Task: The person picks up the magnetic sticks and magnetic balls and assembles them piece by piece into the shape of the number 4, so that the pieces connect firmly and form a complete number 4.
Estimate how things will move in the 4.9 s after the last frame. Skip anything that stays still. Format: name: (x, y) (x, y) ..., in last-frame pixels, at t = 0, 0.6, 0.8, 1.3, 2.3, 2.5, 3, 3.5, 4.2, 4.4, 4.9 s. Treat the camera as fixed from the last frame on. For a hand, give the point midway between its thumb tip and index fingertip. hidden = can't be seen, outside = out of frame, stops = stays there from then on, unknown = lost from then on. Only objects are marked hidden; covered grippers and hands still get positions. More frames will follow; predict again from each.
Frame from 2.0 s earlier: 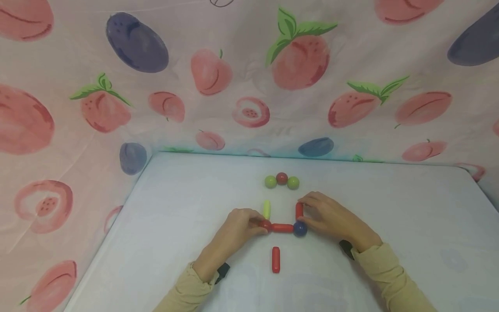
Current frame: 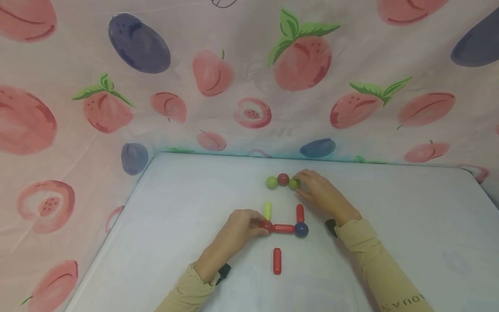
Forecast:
green magnetic ball: (294, 185) (295, 185) (295, 186) (291, 188) (278, 191) (275, 192) (270, 194) stops
right hand: (296, 187) (296, 188) (296, 188) (291, 191) (278, 193) (276, 194) (271, 197) (270, 199) (270, 199) (272, 197) (275, 192)

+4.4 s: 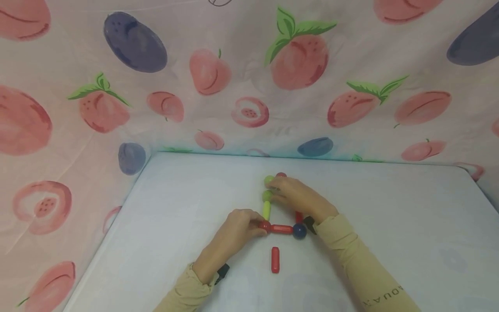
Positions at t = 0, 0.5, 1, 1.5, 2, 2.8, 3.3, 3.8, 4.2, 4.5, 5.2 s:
green magnetic ball: (269, 181) (269, 181) (269, 181) (268, 182) (268, 184) (268, 185) (269, 183) (274, 181) (282, 182) (288, 184) (296, 189)
left hand: (268, 229) (267, 229) (267, 229) (267, 229) (267, 230) (267, 229) (267, 229) (277, 224) (291, 225) (298, 228) (301, 230)
right hand: (270, 196) (273, 191) (272, 186) (270, 184) (270, 185) (270, 186) (270, 185) (276, 184) (283, 185) (288, 187) (298, 192)

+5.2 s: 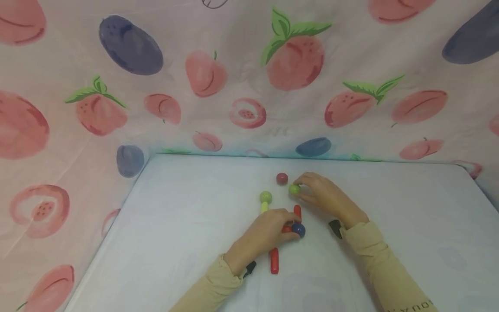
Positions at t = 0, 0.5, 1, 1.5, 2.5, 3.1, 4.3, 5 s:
magnetic stick-and-ball assembly: (287, 229) (288, 228) (287, 229) (287, 228) (285, 226) (282, 224) stops
left hand: (300, 231) (301, 231) (300, 232) (300, 231) (297, 229) (294, 226) stops
right hand: (296, 192) (298, 194) (298, 196) (296, 200) (299, 200) (302, 207) (302, 238) (295, 249)

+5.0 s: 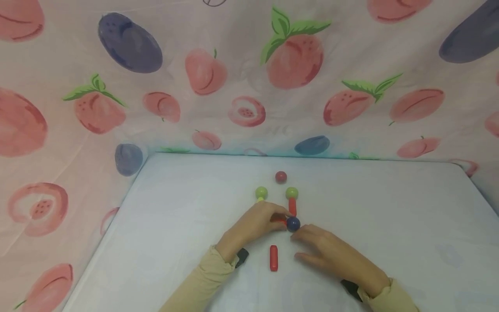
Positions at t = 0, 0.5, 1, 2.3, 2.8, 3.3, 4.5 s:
red magnetic stick: (274, 258) (274, 258) (274, 258) (279, 256) (289, 250) (293, 246) (294, 243)
right hand: (294, 247) (286, 256) (279, 261) (280, 257) (290, 250) (294, 244) (297, 242)

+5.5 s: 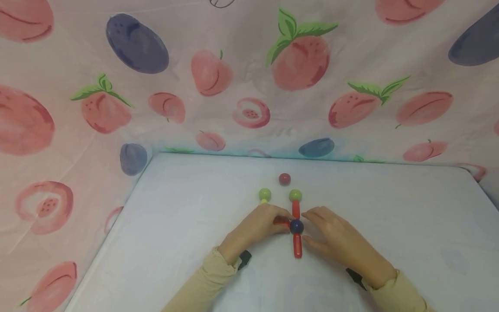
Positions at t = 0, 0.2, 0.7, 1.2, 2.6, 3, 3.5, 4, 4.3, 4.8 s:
red magnetic ball: (285, 179) (285, 179) (285, 179) (285, 179) (285, 179) (285, 179) (284, 180) (284, 181) (288, 179) (295, 182)
right hand: (304, 227) (305, 221) (304, 210) (298, 201) (288, 183) (285, 181) (283, 182) (284, 182) (288, 181) (295, 184)

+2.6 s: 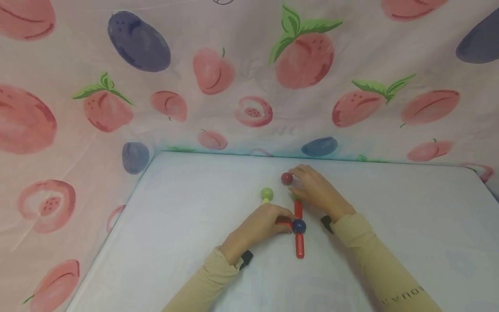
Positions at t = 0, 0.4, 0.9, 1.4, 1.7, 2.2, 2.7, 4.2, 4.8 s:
red magnetic ball: (287, 179) (287, 178) (287, 179) (287, 180) (290, 178) (298, 182) (305, 186) (322, 214) (322, 226)
left hand: (296, 226) (295, 226) (295, 226) (296, 226) (296, 225) (298, 224) (297, 222) (303, 234) (306, 236)
right hand: (290, 183) (287, 180) (286, 181) (286, 182) (290, 181) (298, 184) (305, 190) (324, 216) (324, 228)

